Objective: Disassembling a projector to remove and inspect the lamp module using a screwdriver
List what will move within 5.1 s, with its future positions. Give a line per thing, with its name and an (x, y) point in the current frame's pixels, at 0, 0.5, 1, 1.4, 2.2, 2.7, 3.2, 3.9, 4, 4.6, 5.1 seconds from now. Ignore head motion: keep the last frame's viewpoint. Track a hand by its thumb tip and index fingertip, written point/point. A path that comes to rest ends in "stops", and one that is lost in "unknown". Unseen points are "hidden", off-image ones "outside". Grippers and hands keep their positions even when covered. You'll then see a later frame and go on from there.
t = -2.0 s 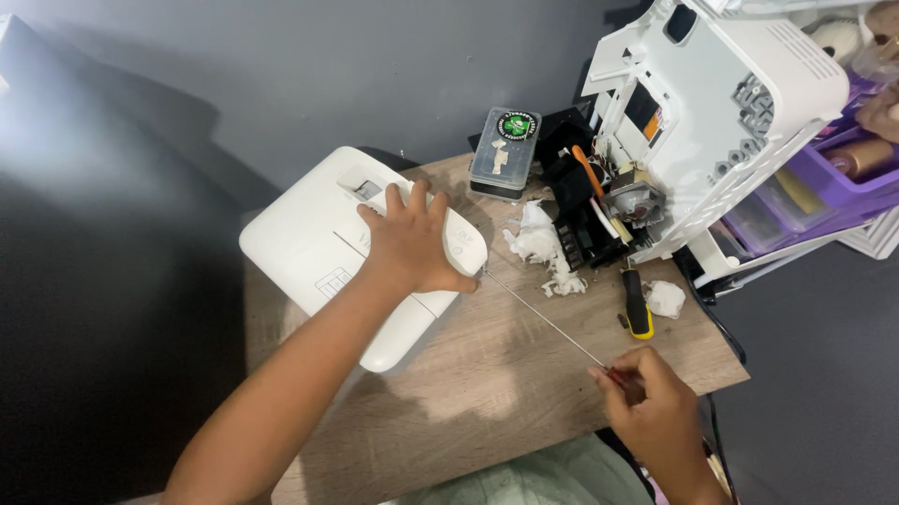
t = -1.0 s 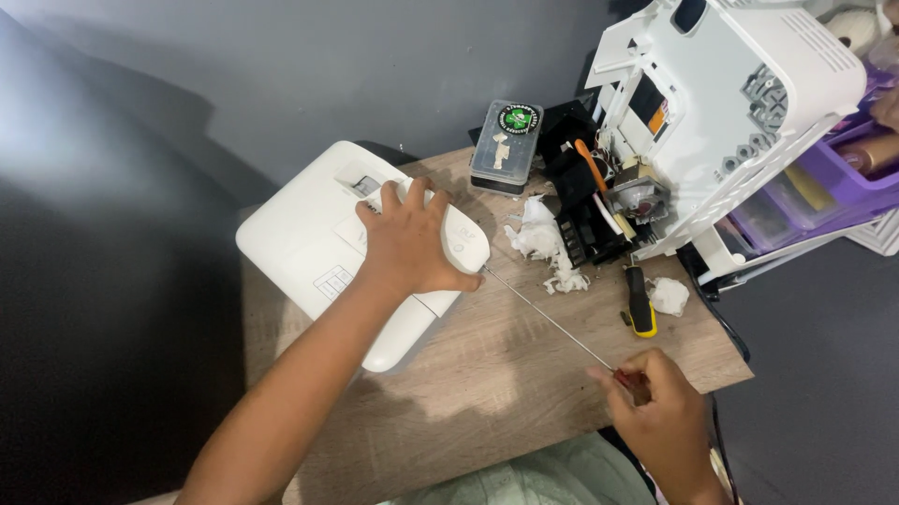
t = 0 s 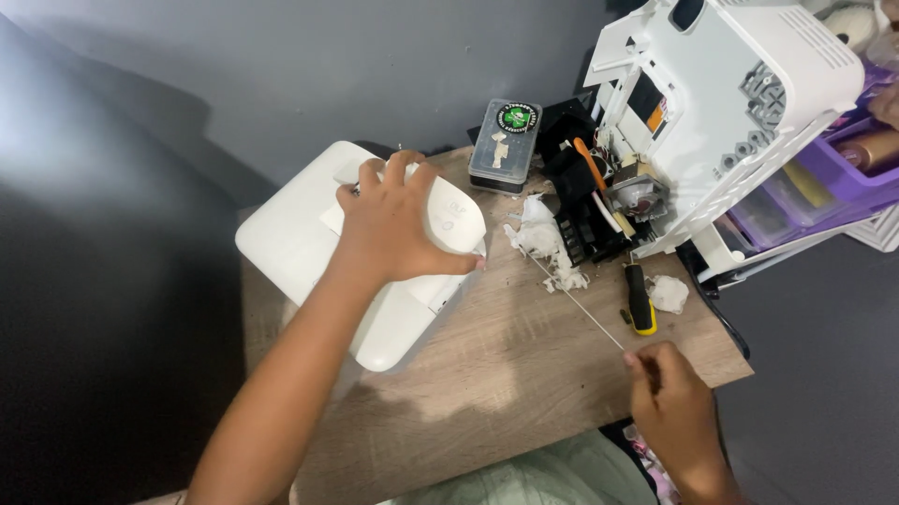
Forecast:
white projector: (344, 254) (344, 254) (344, 254) (344, 254) (367, 253) (362, 252) (377, 279) (361, 288) stops
white lamp cover with lettering: (428, 229) (459, 261) (549, 295) (610, 288) (539, 308) (535, 318) stops
long red-handled screwdriver: (601, 328) (566, 339) (565, 338) (563, 337) hidden hidden hidden hidden hidden hidden hidden
orange-handled brush: (591, 168) (591, 168) (591, 168) (591, 168) (591, 168) (591, 168) (591, 168) (573, 144) (582, 148) (598, 152) (587, 92)
left hand: (481, 267)/(437, 178) (511, 319)/(487, 197) (598, 365)/(591, 243) (548, 356)/(534, 219) (265, 214)/(242, 205) (243, 222)/(251, 220) (258, 353)/(252, 352) (259, 373)/(239, 367) (275, 370)/(228, 368) (347, 324)/(290, 291) (340, 301)/(291, 275)
right hand: (629, 360)/(638, 368) (572, 354)/(587, 339) (594, 322)/(592, 311) (663, 325)/(659, 305) (580, 303)/(590, 293) (439, 259)/(469, 231) (470, 194)/(451, 194) (576, 154)/(571, 158) (600, 159)/(599, 164) (606, 166)/(610, 173) (565, 99)/(577, 84)

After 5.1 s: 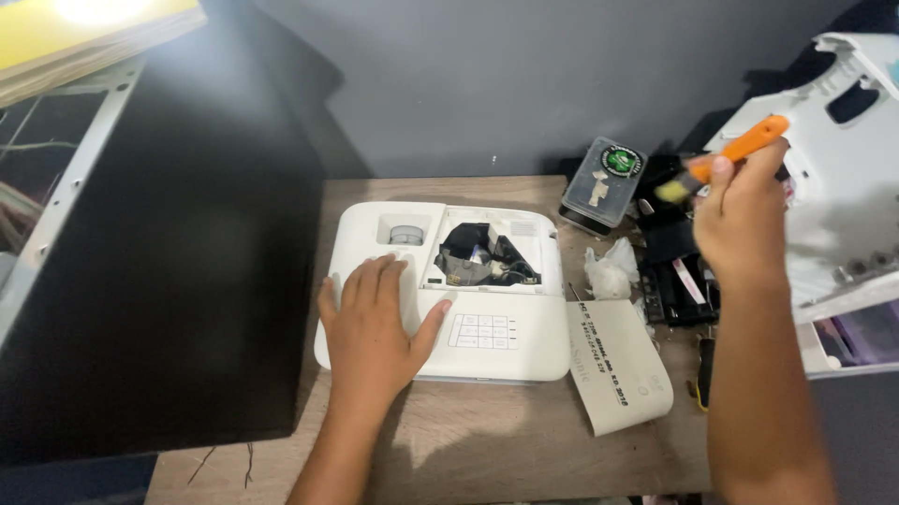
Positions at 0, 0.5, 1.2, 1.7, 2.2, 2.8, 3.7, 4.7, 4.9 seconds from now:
orange-handled brush: (723, 157) (481, 160) (434, 239) (435, 248) (447, 240) (521, 153) (487, 197) (553, 221) (553, 239)
left hand: (446, 303)/(401, 263) (419, 301)/(389, 258) (400, 317)/(362, 252) (393, 321)/(358, 254) (396, 321)/(359, 253) (398, 318)/(359, 252) (399, 318)/(362, 253) (464, 259)/(463, 255) (454, 259)/(450, 254)
right hand: (715, 163)/(731, 150) (461, 186)/(471, 164) (454, 237)/(441, 230) (441, 256)/(437, 247) (448, 268)/(447, 246) (511, 194)/(513, 173) (501, 222)/(496, 204) (539, 240)/(543, 227) (541, 256)/(536, 245)

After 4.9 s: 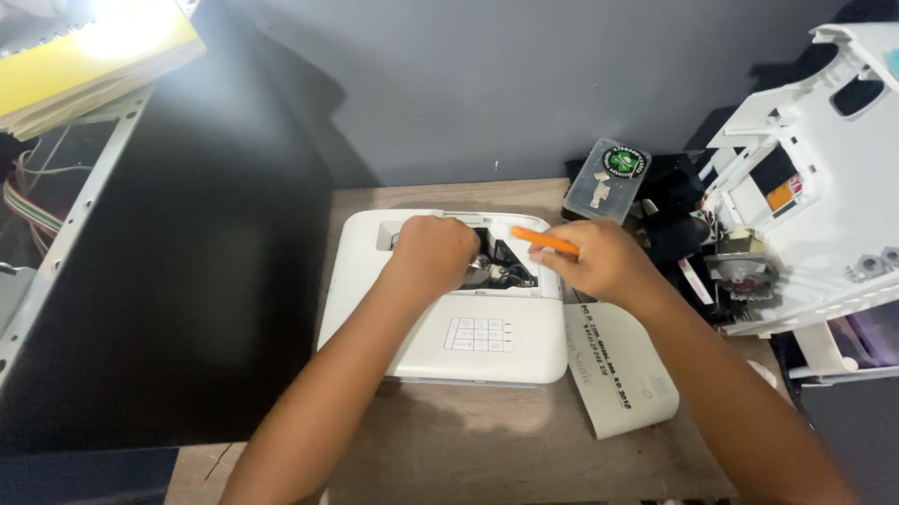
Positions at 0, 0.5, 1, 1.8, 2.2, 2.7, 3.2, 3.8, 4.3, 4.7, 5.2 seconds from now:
orange-handled brush: (551, 243) (505, 263) (513, 252) (504, 239) (510, 224) (533, 199) (568, 217) (600, 245) (567, 273) (600, 315) (600, 315)
grey metal lamp housing: hidden (479, 272) (477, 267) (471, 262) (473, 260) (480, 254) (432, 236) (364, 197) (327, 197) (315, 237) (298, 387)
left hand: (454, 264)/(450, 259) (461, 275)/(462, 262) (463, 271)/(469, 263) (473, 250)/(479, 240) (473, 233)/(481, 229) (485, 224)/(487, 219) (435, 186)/(456, 206) (349, 170)/(351, 175) (322, 187)/(315, 173) (318, 241)/(311, 208) (320, 405)/(310, 379)
right hand: (537, 259)/(533, 249) (517, 281)/(517, 274) (516, 279)/(519, 274) (503, 260)/(499, 254) (497, 251)/(495, 244) (506, 226)/(503, 224) (554, 230)/(546, 226) (601, 261)/(602, 255) (572, 286)/(571, 258) (504, 411)/(477, 298) (520, 384)/(490, 290)

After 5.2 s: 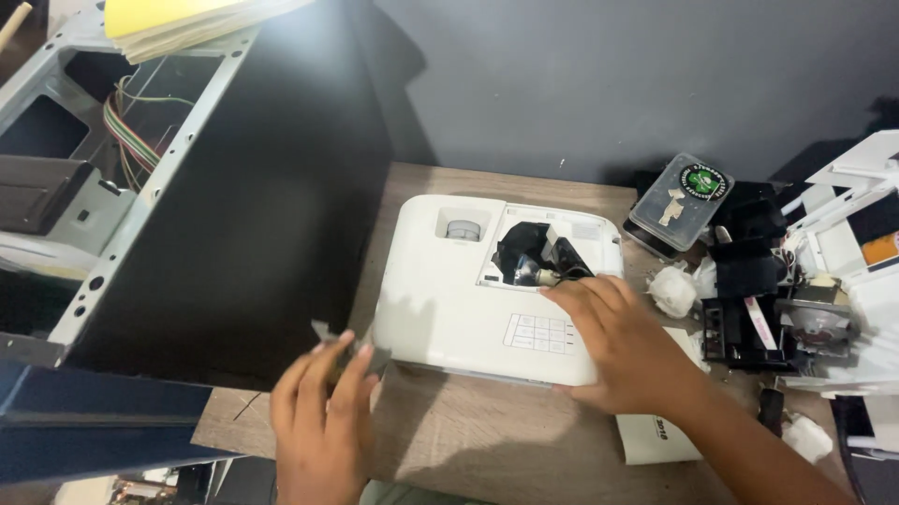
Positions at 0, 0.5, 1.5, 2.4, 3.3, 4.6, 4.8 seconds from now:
white projector: (499, 290) (506, 291) (519, 296) stops
grey metal lamp housing: (351, 353) (348, 337) (363, 306) hidden hidden (406, 222) (406, 222)
left hand: (371, 375)/(366, 348) (365, 349)/(366, 325) (377, 300)/(373, 279) (414, 178)/(410, 158) (417, 185)/(410, 182) (556, 355)/(521, 315) (560, 396)/(527, 311)
right hand: (558, 391)/(547, 291) (576, 380)/(568, 279) (552, 396)/(554, 297) (622, 292)/(615, 272) (605, 286)/(611, 291) (616, 274)/(626, 283) (611, 272)/(620, 281)

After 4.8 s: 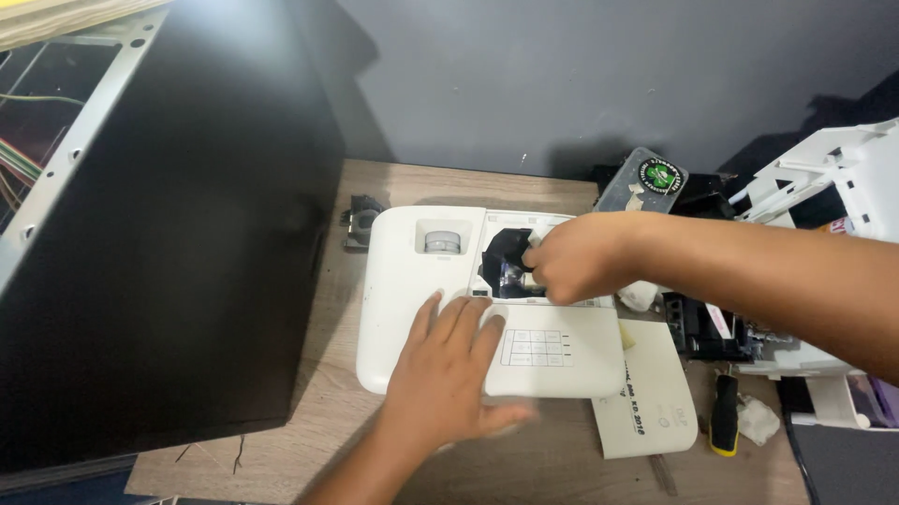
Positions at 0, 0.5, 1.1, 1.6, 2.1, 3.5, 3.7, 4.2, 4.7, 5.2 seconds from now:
reflector bulb with wires: (517, 276) (518, 279) (517, 282) (517, 280) (525, 248) (494, 291) (449, 243) (433, 268) (345, 299) (351, 300)
left hand: (534, 407)/(497, 319) (511, 403)/(503, 313) (512, 400)/(506, 315) (510, 400)/(507, 318) (542, 421)/(499, 305) (516, 309)/(475, 268) (439, 256)/(450, 229) (417, 298)/(441, 232) (349, 318)/(351, 274) (353, 310)/(365, 272)
right hand: (577, 269)/(586, 278) (581, 269)/(585, 282) (587, 276)/(583, 289) (575, 282)/(577, 283) (601, 255)/(602, 260) (541, 343)/(561, 303) (564, 333)/(581, 270) (579, 282)/(610, 243) (563, 279)/(594, 234) (562, 276)/(591, 222)

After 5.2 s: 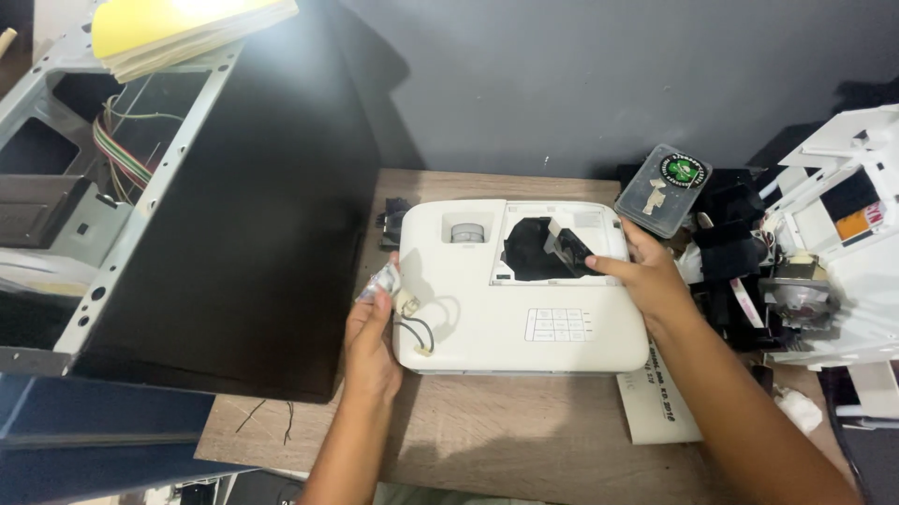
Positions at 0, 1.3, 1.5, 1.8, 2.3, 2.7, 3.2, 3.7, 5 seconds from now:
white projector: (520, 286) (513, 248) stops
white lamp cover with lettering: (657, 397) (657, 397) (657, 397) (657, 374) (663, 368) (686, 365) (702, 369) (685, 378) (685, 378)
reflector bulb with wires: (385, 288) (401, 240) (410, 243) (559, 271) (575, 242) (581, 231) (586, 235) (564, 299) (575, 358)
lamp module in metal housing: (799, 292) (799, 292) (799, 292) (799, 292) (799, 292) (799, 292) (799, 292) (819, 287) (683, 279)
left hand: (386, 293)/(397, 263) (413, 246)/(410, 221) (427, 257)/(412, 227) (574, 296)/(553, 256) (594, 261)/(563, 231) (603, 240)/(570, 217) (605, 249)/(572, 228) (578, 333)/(564, 283) (566, 386)/(577, 327)
right hand: (580, 263)/(609, 213) (620, 212)/(634, 191) (614, 345)/(646, 263) (584, 408)/(618, 308) (586, 347)/(610, 301) (611, 347)/(631, 291) (612, 354)/(649, 298) (785, 309)/(801, 267) (757, 263)/(687, 244)

